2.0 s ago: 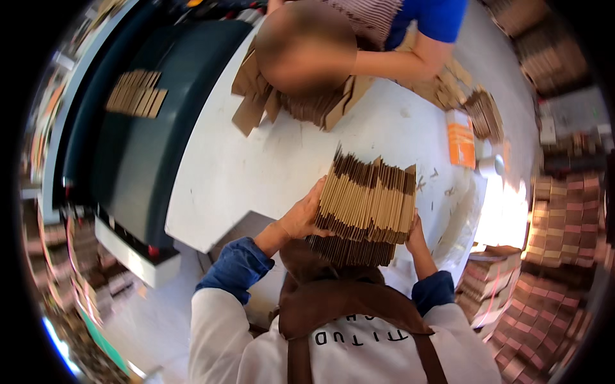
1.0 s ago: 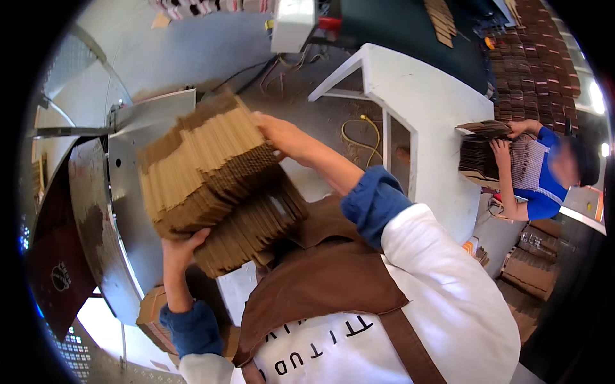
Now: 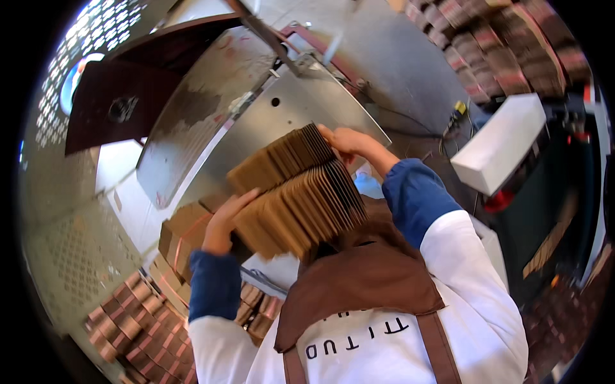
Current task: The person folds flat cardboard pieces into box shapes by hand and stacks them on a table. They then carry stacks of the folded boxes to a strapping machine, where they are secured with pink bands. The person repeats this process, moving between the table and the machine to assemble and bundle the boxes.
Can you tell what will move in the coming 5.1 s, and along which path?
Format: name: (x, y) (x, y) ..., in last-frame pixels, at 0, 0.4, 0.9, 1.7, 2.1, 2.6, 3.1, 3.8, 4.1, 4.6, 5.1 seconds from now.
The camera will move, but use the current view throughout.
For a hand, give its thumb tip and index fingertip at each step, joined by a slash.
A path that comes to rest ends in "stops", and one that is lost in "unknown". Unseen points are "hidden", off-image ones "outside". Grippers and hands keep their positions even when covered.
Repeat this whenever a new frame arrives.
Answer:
stack of folded brown cardboard boxes: (296, 192) (283, 193) (274, 193) (279, 125) (262, 128) (260, 134) (280, 137) (241, 194) (224, 215) (211, 237) (214, 234)
left hand: (256, 192)/(260, 195) (253, 192)/(259, 196) (245, 194)/(256, 196) (248, 142)/(260, 148) (249, 143)/(259, 144) (249, 148)/(261, 151) (243, 157)/(256, 158) (245, 235)/(220, 218) (217, 242)/(204, 233) (203, 254)/(194, 252) (205, 246)/(198, 246)
right hand: (317, 131)/(331, 154) (295, 156)/(309, 148) (276, 149)/(296, 150) (281, 49)/(284, 47) (229, 156)/(211, 130) (242, 119)/(227, 102) (287, 93)/(289, 105) (262, 150)/(268, 146) (237, 177)/(247, 159) (233, 213)/(232, 186) (238, 207)/(237, 182)

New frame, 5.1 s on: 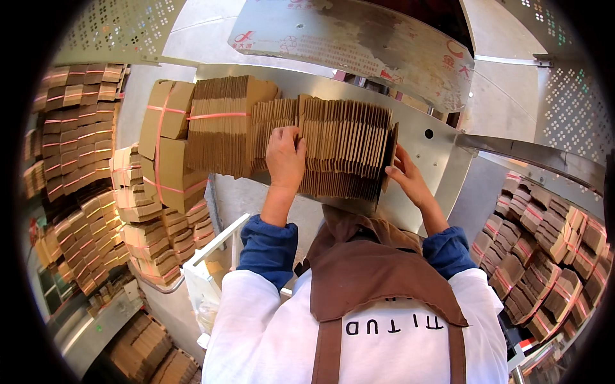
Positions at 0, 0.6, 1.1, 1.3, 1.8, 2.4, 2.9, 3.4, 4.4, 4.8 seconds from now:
stack of folded brown cardboard boxes: (327, 146) (334, 146) (357, 151) (345, 149) (330, 170) (320, 150) (322, 152) (324, 147) (333, 166) (344, 188)
flat brown cardboard box blank: hidden hidden (241, 124) (207, 133) (383, 153) (403, 162) (405, 156) (408, 153) (405, 169) (417, 190)
flat brown cardboard box blank: hidden hidden hidden hidden hidden hidden hidden hidden (203, 191) (241, 243)
left hand: (303, 141)/(297, 132) (322, 145)/(316, 139) (193, 152)/(192, 142) (159, 159)/(163, 145) (323, 125)/(323, 130) (308, 170)/(306, 166) (300, 148)/(294, 142) (309, 142)/(305, 134) (151, 280)/(147, 268) (220, 356)/(212, 354)
right hand: (388, 168)/(396, 144) (405, 172)/(408, 148) (422, 167)/(421, 148) (417, 166)/(418, 147) (436, 162)/(419, 146) (428, 164)/(414, 156) (429, 161)/(416, 153) (430, 157)/(417, 150) (432, 172)/(419, 166) (446, 192)/(428, 182)

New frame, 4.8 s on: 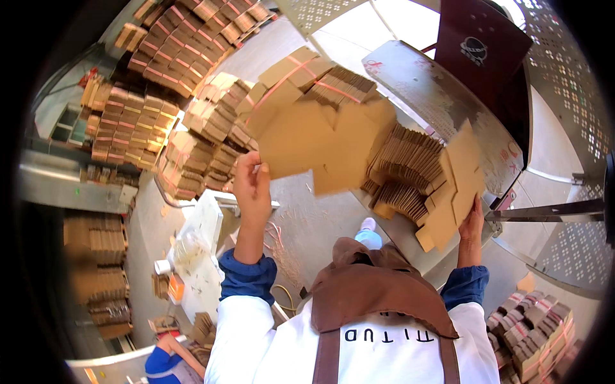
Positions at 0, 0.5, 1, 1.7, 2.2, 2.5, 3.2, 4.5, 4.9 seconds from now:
flat brown cardboard box blank: (454, 187) (274, 237) (205, 269) (173, 260) (175, 293) (174, 298) (175, 300) (186, 297) (187, 296)
flat brown cardboard box blank: (322, 144) (242, 220) (193, 262) (188, 304) stops
left hand: (264, 165)/(263, 155) (219, 260)/(217, 261) (191, 289)/(189, 288) (180, 302)/(184, 303) (181, 314)/(181, 313) (188, 317)/(187, 316) (194, 308)/(193, 302) (190, 307)/(190, 306) (190, 305)/(190, 304)
right hand: (473, 195)/(462, 186) (267, 208)/(266, 202) (192, 251)/(192, 248) (170, 248)/(171, 249) (170, 278)/(166, 277) (167, 287)/(171, 290) (163, 296)/(167, 296) (175, 298)/(172, 292) (177, 298)/(175, 293)

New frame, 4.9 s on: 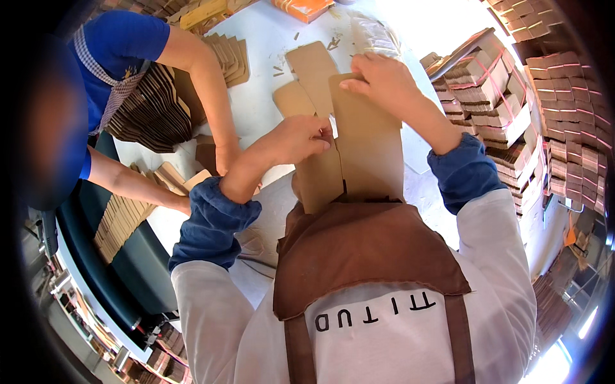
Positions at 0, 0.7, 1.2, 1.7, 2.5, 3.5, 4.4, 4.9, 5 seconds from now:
flat brown cardboard box blank: (356, 154) (372, 161) (371, 162) (373, 156) (355, 134) (333, 133) (333, 134) (325, 138) (324, 137)
left hand: (325, 147)/(324, 138) (342, 149)/(341, 142) (344, 149)/(337, 143) (341, 145)/(339, 137) (323, 128)/(318, 127) (315, 171)/(302, 142) (307, 165)/(299, 146) (299, 167)/(291, 149) (298, 167)/(291, 150)
right hand: (345, 87)/(357, 74) (360, 145)/(360, 142) (360, 144)/(367, 142) (357, 140)/(365, 137) (375, 127)/(365, 122) (348, 122)/(335, 124) (346, 126)/(335, 127) (336, 131)/(327, 131) (335, 131)/(325, 133)

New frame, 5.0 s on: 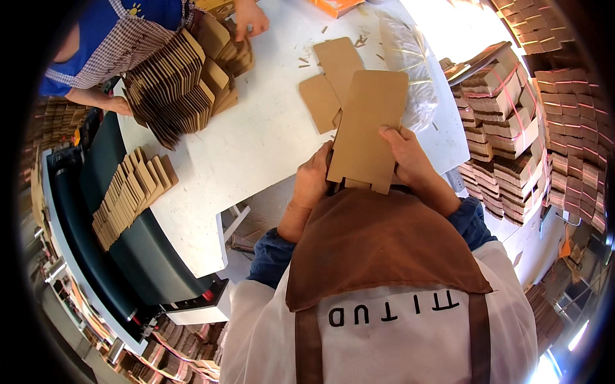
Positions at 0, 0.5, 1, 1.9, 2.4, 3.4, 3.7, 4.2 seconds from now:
flat brown cardboard box blank: (366, 132) (360, 133) (357, 137) (335, 136) (313, 134) (317, 127) stops
left hand: (334, 159)/(328, 141) (326, 156)/(322, 142) (323, 160)/(319, 144) (285, 163)/(282, 153) (285, 161)/(276, 153) (312, 150)/(291, 137) (317, 148)/(291, 136) (319, 147)/(293, 136)
right hand: (381, 127)/(369, 127) (375, 129)/(363, 128) (372, 135)/(360, 135) (362, 129)/(353, 127) (328, 119)/(333, 100) (308, 116)/(298, 89) stops

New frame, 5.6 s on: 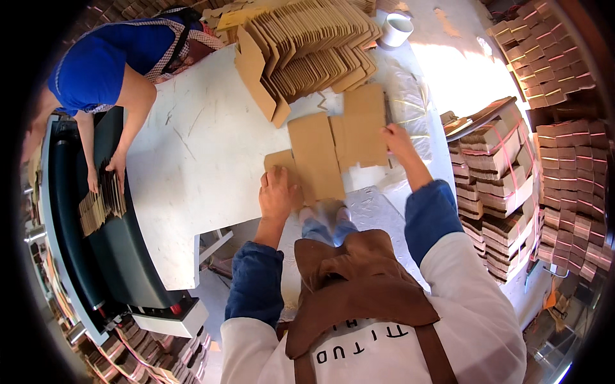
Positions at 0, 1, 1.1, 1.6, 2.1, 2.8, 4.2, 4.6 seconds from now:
flat brown cardboard box blank: (309, 161) (303, 223) stops
flat brown cardboard box blank: (361, 128) (357, 248) (363, 263) (363, 268) (361, 283) (350, 275) (352, 280) (346, 277)
left hand: (294, 188)/(284, 169) (322, 268)/(322, 259) (329, 274)/(331, 266) (332, 287)/(331, 275) (323, 303)/(317, 294) (317, 319)/(314, 314) (321, 282)/(324, 273) (320, 280)/(323, 272)
right hand: (378, 129)/(380, 132) (406, 224)/(414, 199) (381, 227)/(402, 192) (346, 237)/(360, 208) (339, 265)/(360, 236) (353, 234)/(342, 231) (342, 279)/(357, 273) (338, 273)/(339, 266)

